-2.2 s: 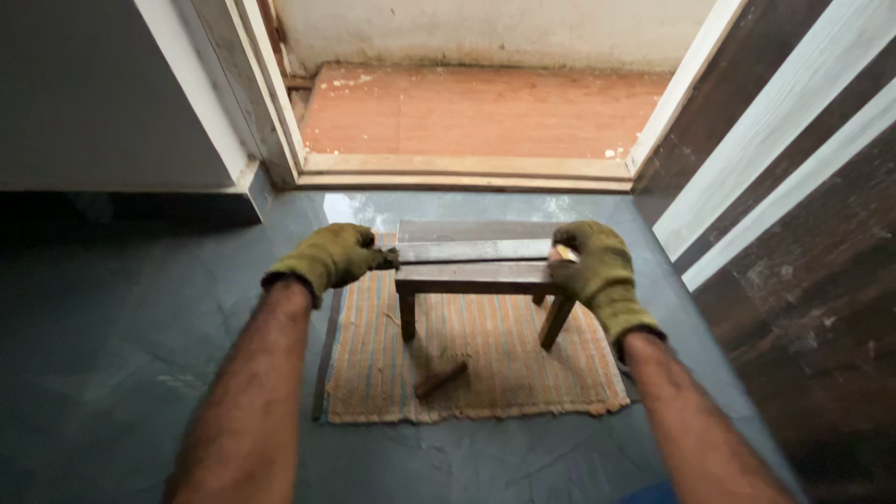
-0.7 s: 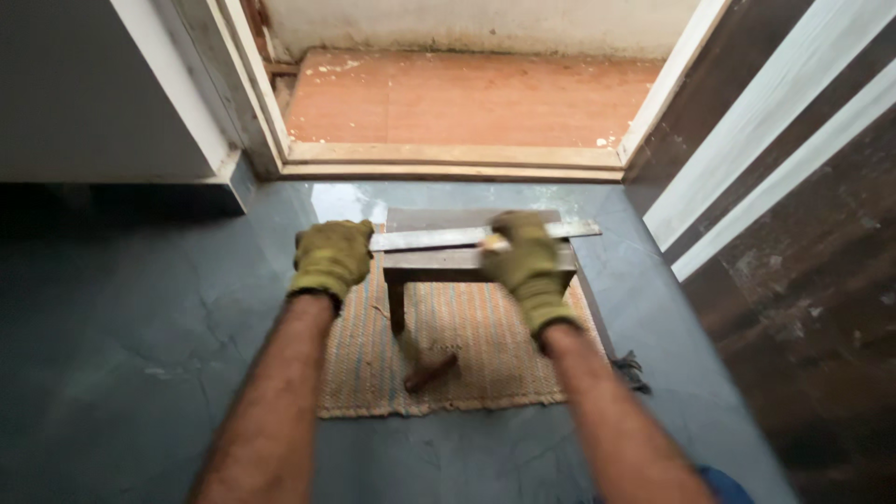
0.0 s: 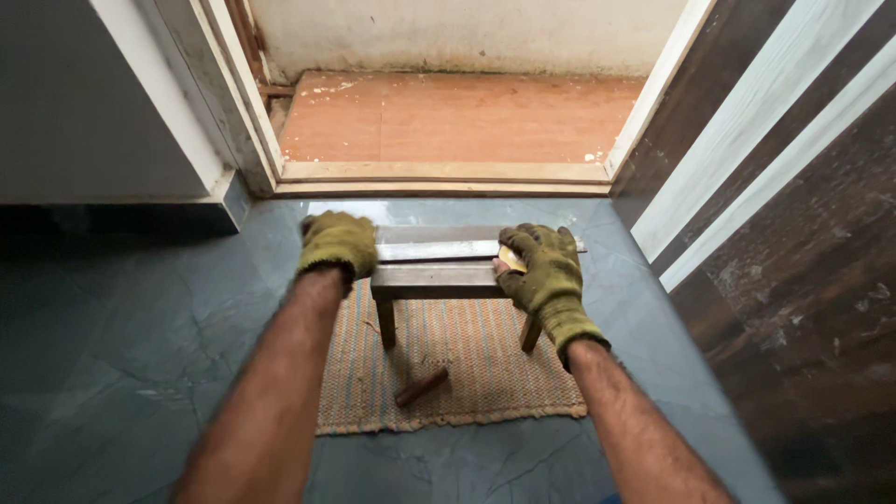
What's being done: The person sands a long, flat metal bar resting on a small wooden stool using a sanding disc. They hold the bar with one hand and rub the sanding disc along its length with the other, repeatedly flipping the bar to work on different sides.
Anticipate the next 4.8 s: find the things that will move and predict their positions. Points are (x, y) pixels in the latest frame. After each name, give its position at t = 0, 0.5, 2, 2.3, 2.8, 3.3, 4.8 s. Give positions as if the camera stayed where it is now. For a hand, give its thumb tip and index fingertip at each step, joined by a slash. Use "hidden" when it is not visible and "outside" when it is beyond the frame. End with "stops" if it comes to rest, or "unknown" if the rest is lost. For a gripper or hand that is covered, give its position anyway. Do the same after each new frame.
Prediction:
round sanding disc: (511, 258) (506, 256) (501, 256) (478, 263) (479, 264) (465, 261) (533, 257)
left hand: (364, 244)/(353, 242) (459, 255)/(430, 220) (455, 255)/(423, 229) (449, 253)/(432, 224) (447, 253)/(429, 226) (446, 250)/(428, 224) (422, 237)/(414, 225)
right hand: (496, 262)/(505, 232) (493, 266)/(500, 237) (490, 258)/(500, 237) (473, 273)/(477, 249) (471, 271)/(481, 242) (456, 273)/(472, 237) (522, 264)/(529, 248)

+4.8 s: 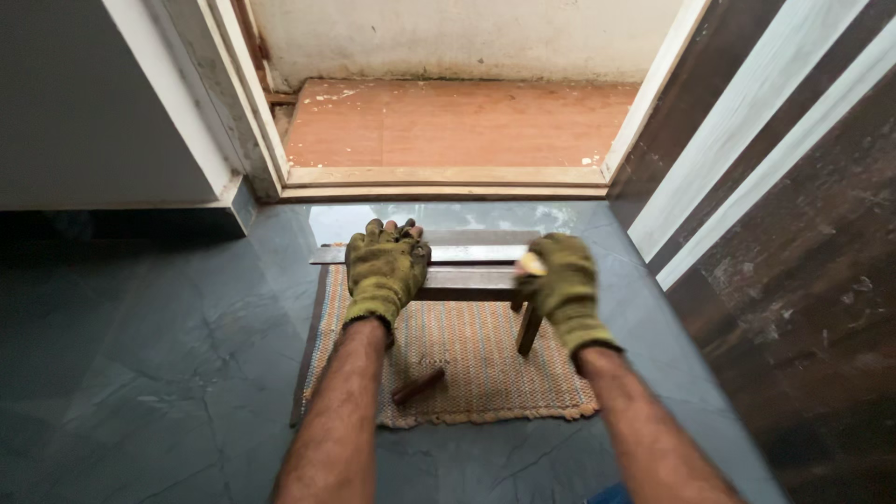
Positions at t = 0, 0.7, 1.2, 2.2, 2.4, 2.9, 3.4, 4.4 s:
round sanding disc: (532, 263) (554, 263) (463, 268) (524, 259) (443, 265) (520, 255) (510, 265) (474, 271)
left hand: (423, 244)/(415, 232) (427, 244)/(413, 229) (423, 251)/(409, 227) (419, 245)/(409, 231) (424, 249)/(411, 228) (419, 242)/(408, 228) (418, 244)/(407, 231) (434, 263)/(417, 236)
right hand: (521, 270)/(528, 254) (541, 270)/(550, 253) (456, 278)/(461, 258) (512, 262)/(525, 248) (443, 270)/(447, 259) (514, 261)/(521, 240) (505, 274)/(508, 252) (471, 281)/(466, 259)

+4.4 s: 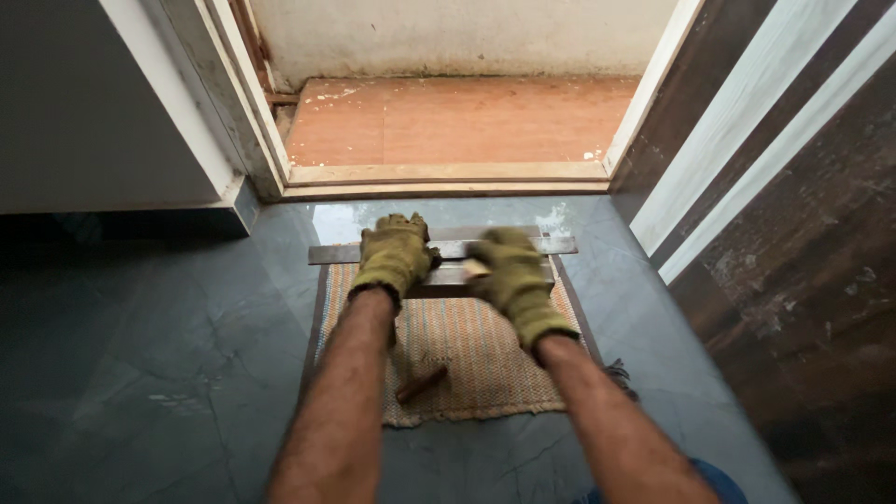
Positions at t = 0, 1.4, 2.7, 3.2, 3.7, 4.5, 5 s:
long flat metal bar: (442, 249) (446, 246) (474, 252) (480, 247) (490, 247) (483, 250) (493, 248)
round sanding disc: (476, 267) (455, 257) (584, 254) (505, 254) (449, 259) (485, 264) (469, 266)
left hand: (436, 261)/(419, 234) (442, 246)/(434, 234) (398, 233)/(362, 222) (395, 229)/(372, 235) (391, 226)/(382, 253) (395, 236)/(378, 230) (436, 250)/(414, 218)
right hand: (473, 278)/(468, 256) (451, 273)/(456, 243) (573, 261)/(579, 239) (493, 259)/(500, 240) (445, 268)/(457, 249) (479, 274)/(479, 250) (460, 271)/(466, 247)

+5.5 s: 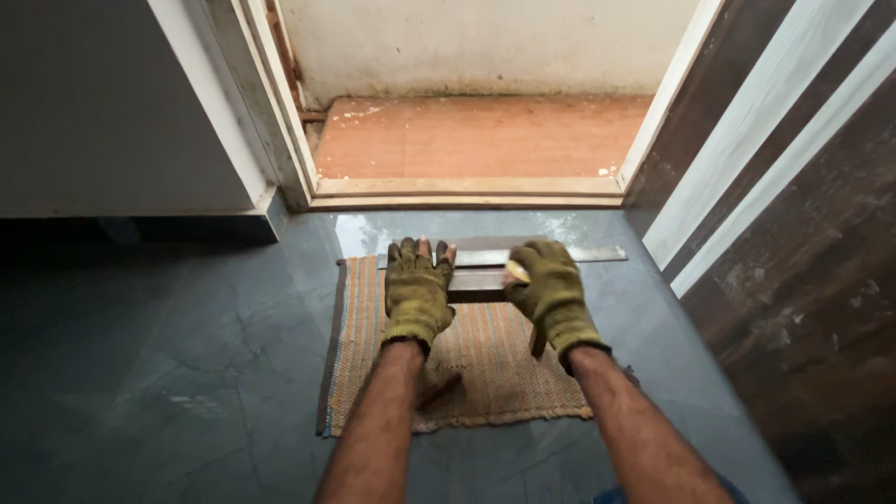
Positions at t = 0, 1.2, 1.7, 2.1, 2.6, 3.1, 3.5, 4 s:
round sanding disc: (517, 272) (503, 276) (494, 280) (525, 270) (488, 287) (524, 236) (497, 264) (494, 275)
right hand: (507, 275)/(511, 254) (505, 283)/(508, 256) (494, 284)/(500, 258) (503, 281)/(510, 263) (478, 290)/(485, 266) (515, 232)/(521, 230) (484, 277)/(490, 250) (481, 289)/(486, 254)

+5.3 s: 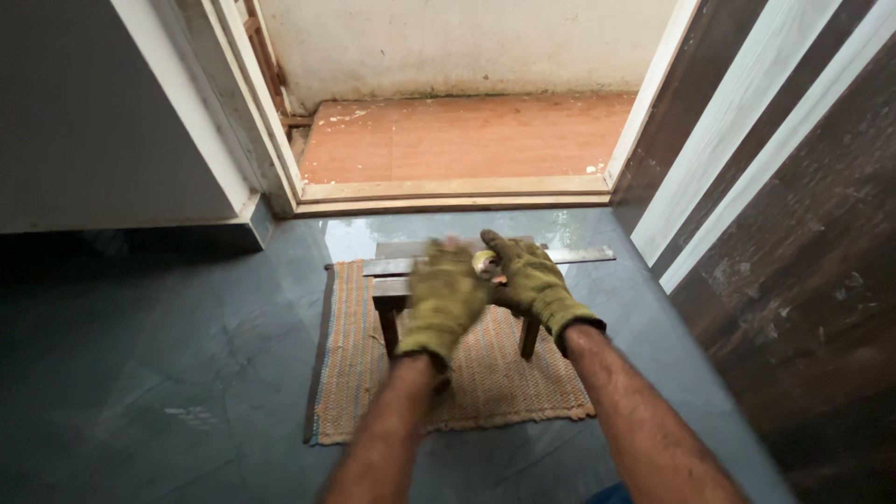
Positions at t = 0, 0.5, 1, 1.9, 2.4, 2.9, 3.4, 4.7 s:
round sanding disc: (486, 263) (509, 265) hidden hidden (441, 283) (381, 268) (372, 266) (347, 255)
left hand: (487, 270)/(460, 240) (519, 272)/(503, 244) (457, 268)/(436, 244) (490, 289)/(482, 269) (443, 284)/(427, 269) (401, 276)/(372, 252) (396, 262)/(362, 251) (339, 224)/(333, 236)
right hand: (473, 276)/(495, 246) (501, 283)/(510, 231) (507, 318)/(513, 239) (519, 299)/(497, 239) (522, 291)/(495, 239) (480, 308)/(497, 242) (427, 268)/(428, 245) (424, 278)/(420, 259)

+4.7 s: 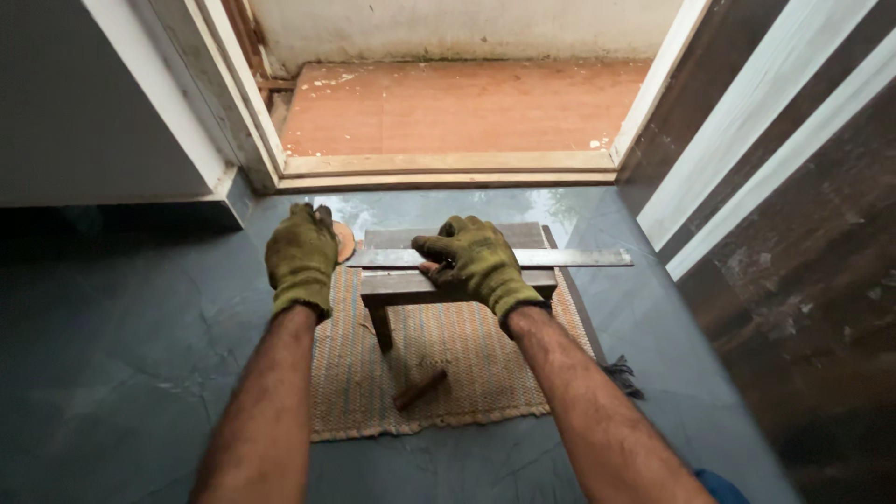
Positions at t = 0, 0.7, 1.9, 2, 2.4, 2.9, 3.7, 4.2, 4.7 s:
round sanding disc: (337, 242) (361, 241) (381, 253) (383, 252) (364, 244) (364, 246) (363, 250) (375, 259) hidden
left hand: (328, 209)/(322, 221) (354, 212)/(343, 221) (367, 227)/(362, 220) (367, 228)/(366, 218) (372, 219)/(350, 230) (364, 232)/(350, 235) (355, 220)/(344, 234) (363, 228)/(347, 229) (404, 216)/(378, 191)
right hand: (422, 270)/(417, 248) (423, 274)/(417, 250) (424, 271)/(423, 246) (424, 271)/(422, 246) (422, 271)/(422, 248) (424, 271)/(418, 250) (419, 271)/(417, 248) (420, 272)/(415, 249) (425, 276)/(417, 225)

